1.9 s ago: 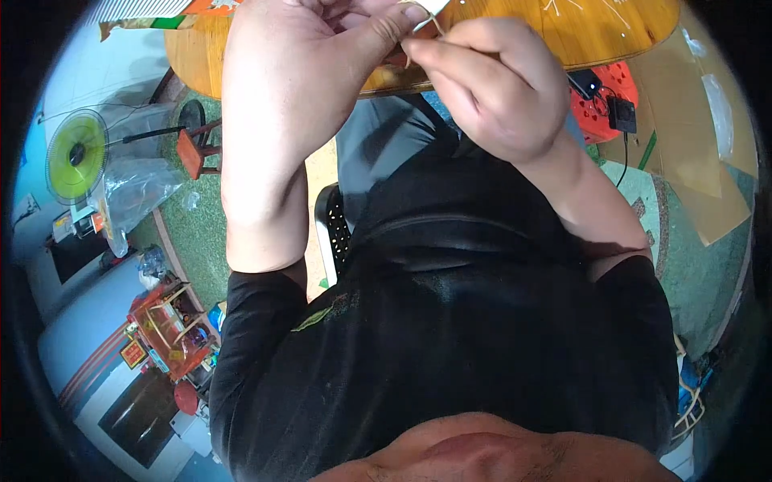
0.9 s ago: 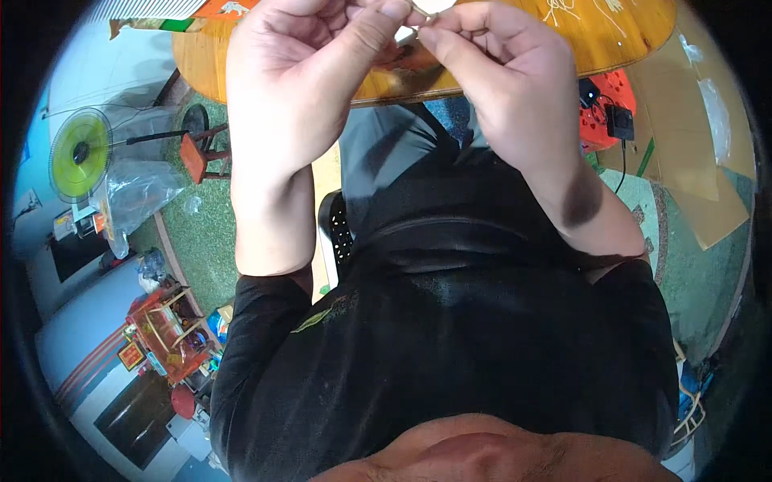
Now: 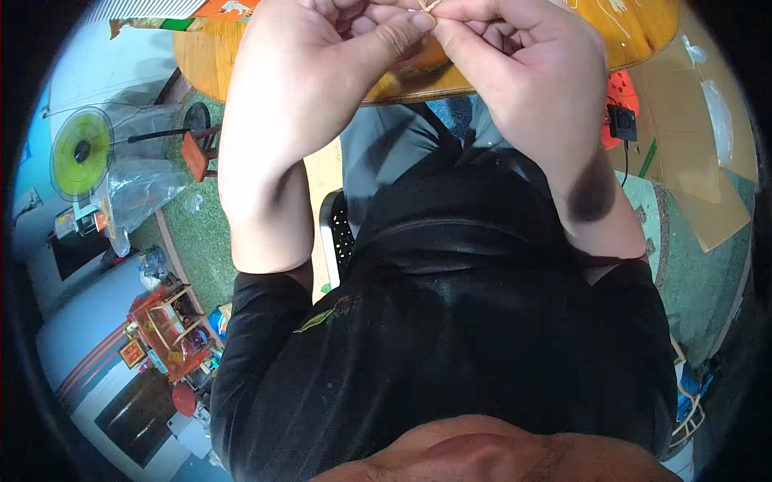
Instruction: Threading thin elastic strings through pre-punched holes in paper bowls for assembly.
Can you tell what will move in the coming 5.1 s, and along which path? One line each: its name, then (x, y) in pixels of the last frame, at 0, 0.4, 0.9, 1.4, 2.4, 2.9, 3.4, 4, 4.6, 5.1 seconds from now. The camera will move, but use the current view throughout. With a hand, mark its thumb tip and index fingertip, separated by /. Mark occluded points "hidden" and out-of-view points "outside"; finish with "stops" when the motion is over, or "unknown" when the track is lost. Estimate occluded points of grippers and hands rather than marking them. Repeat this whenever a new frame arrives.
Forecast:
orange Halloween paper bowl: (413, 58) (417, 47) (413, 36) (405, 34) (406, 14) (387, 10) (387, 10) (345, 1) outside outside
thin beige elastic string: (429, 7) (445, 8) (424, 10) (421, 18) (450, 33) (446, 62) (452, 95) (436, 116) outside outside
left hand: (430, 22)/(431, 11) (432, 6)/(432, 3) (422, 5)/outside (419, 1)/outside outside outside (415, 51)/(424, 45) (262, 47)/(266, 35) (351, 52)/(359, 27) (432, 97)/(381, 30)
right hand: (459, 23)/(467, 27) (447, 19)/outside (445, 8)/(438, 8) (448, 26)/(445, 18) (491, 67)/(495, 60) (491, 89)/(500, 58) (477, 147)/(495, 105) (559, 196)/(559, 184) unknown

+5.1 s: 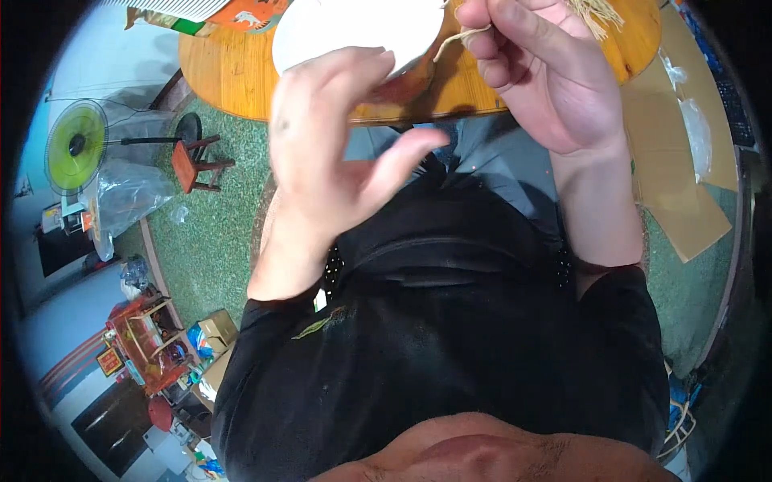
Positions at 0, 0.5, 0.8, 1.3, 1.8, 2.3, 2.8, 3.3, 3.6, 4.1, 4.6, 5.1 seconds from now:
orange Halloween paper bowl: (359, 27) (359, 27) (359, 27) (359, 27) (364, 87) (373, 89) (374, 76) (364, 70) (384, 81) (368, 81) (403, 102) (395, 68)
thin beige elastic string: (466, 34) (433, 118) (445, 87) (415, 95) (404, 92) (403, 92) (435, 64) (429, 74) (410, 60) (412, 60) (426, 59) (439, 58)
left hand: (422, 119)/(383, 60) (398, 122)/(424, 90) (414, 140)/(421, 114) (347, 88)/(346, 55) (376, 74)/(386, 62) (389, 95)/(401, 85) (392, 74)/(394, 70) (397, 63)/(395, 62) (394, 57)/(385, 52) (396, 65)/(393, 60) (463, 91)/(452, 62) (421, 61)/(419, 52)
right hand: (539, 11)/(509, 10) (509, 56)/(551, 17) (422, 166)/(426, 115) (426, 110)/(438, 109) (407, 104)/(417, 98) (412, 101)/(420, 94) (487, 61)/(498, 44) (477, 84)/(485, 53) (432, 56)/(441, 24) (425, 68)/(433, 53) (455, 55)/(452, 33) (455, 68)/(459, 34)

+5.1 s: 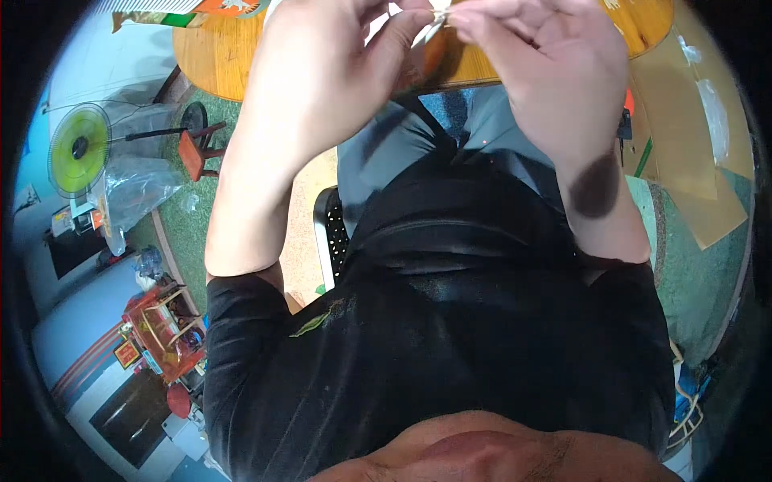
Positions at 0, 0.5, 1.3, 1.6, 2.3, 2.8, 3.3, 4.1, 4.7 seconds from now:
orange Halloween paper bowl: (388, 27) (387, 51) (380, 34) (370, 31) (385, 36) (373, 50) (376, 94) (392, 110) (396, 111)
thin beige elastic string: (439, 16) (430, 10) (423, 44) (422, 25) (406, 0) outside (466, 31) (477, 37) (473, 52)
left hand: (419, 19)/(416, 10) (424, 9)/(435, 16) outside outside outside outside (464, 43)/outside (458, 37)/(456, 29) (464, 32)/(468, 24)
right hand: (458, 26)/outside (445, 28)/(454, 10) (450, 58)/(454, 63) (434, 44)/(435, 41) (437, 4)/(428, 11) (468, 15)/(454, 20) (529, 63)/(509, 39) (496, 45)/(488, 32) (493, 45)/(493, 36)

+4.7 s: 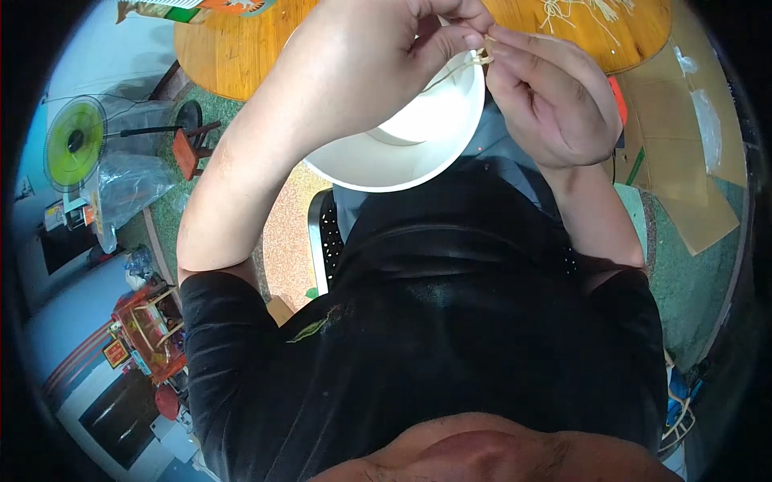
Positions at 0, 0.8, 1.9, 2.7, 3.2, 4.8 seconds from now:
orange Halloween paper bowl: (398, 114) (408, 80) outside outside outside outside
thin beige elastic string: (475, 60) (520, 57) outside hidden hidden hidden
left hand: (468, 41)/(472, 33) (451, 93)/outside (267, 7)/(265, 1) (320, 23)/(307, 19) (327, 21)/(312, 17) (331, 24)/(317, 24)
right hand: (494, 54)/(496, 45) (558, 67)/(566, 49) unknown

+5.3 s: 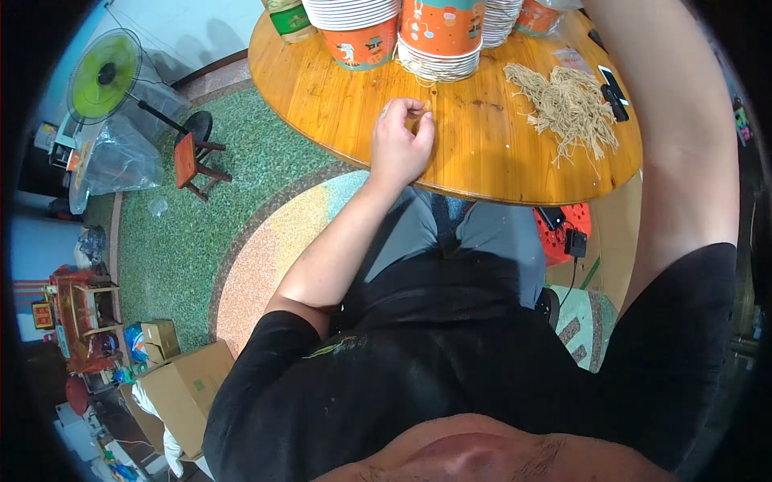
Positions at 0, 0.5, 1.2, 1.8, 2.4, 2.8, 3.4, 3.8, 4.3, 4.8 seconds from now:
orange Halloween paper bowl: hidden hidden (474, 143) (485, 145) (463, 107) (464, 110) (461, 110) (465, 120) stops
thin beige elastic string: hidden hidden hidden hidden hidden hidden (583, 139) (552, 174) (525, 202) (538, 181)
left hand: (427, 115)/(418, 110) (427, 121)/(417, 115) (441, 154)/(371, 74) (455, 178)/(399, 66) (448, 156)/(454, 134) (449, 154)/(467, 131) (442, 157)/(458, 132) (495, 217)/(514, 201) (495, 254)/(503, 248) (484, 231)/(499, 208)

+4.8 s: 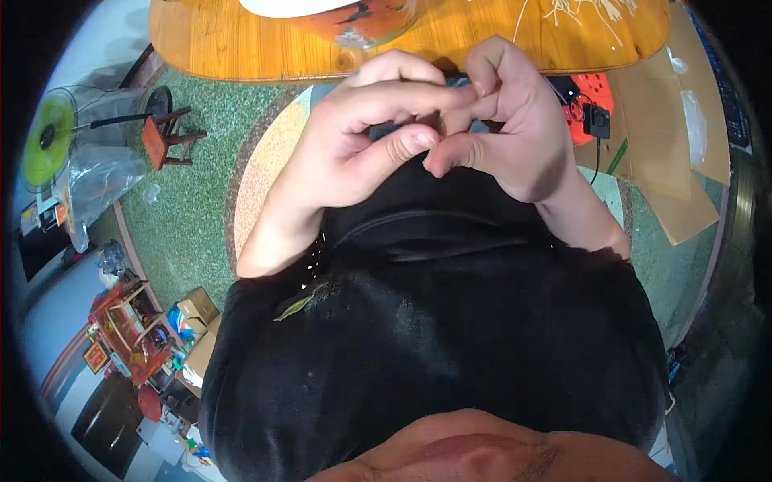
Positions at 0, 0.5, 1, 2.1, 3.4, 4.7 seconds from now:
orange Halloween paper bowl: (340, 12) (340, 12) (340, 12) (340, 12) (362, 30) (376, 12)
thin beige elastic string: (516, 31) (441, 115) (439, 102) (429, 60) (399, 15) (440, 40)
left hand: (432, 130)/(452, 87) (432, 122)/(426, 113) (414, 92)/(407, 93) (369, 44)/(359, 22) (410, 4)/(420, 3) outside
right hand: (429, 162)/(469, 93) (432, 141)/(456, 102) (432, 107)/(440, 96) (439, 68)/(451, 65) (436, 26)/(460, 29) (427, 49)/(434, 43)

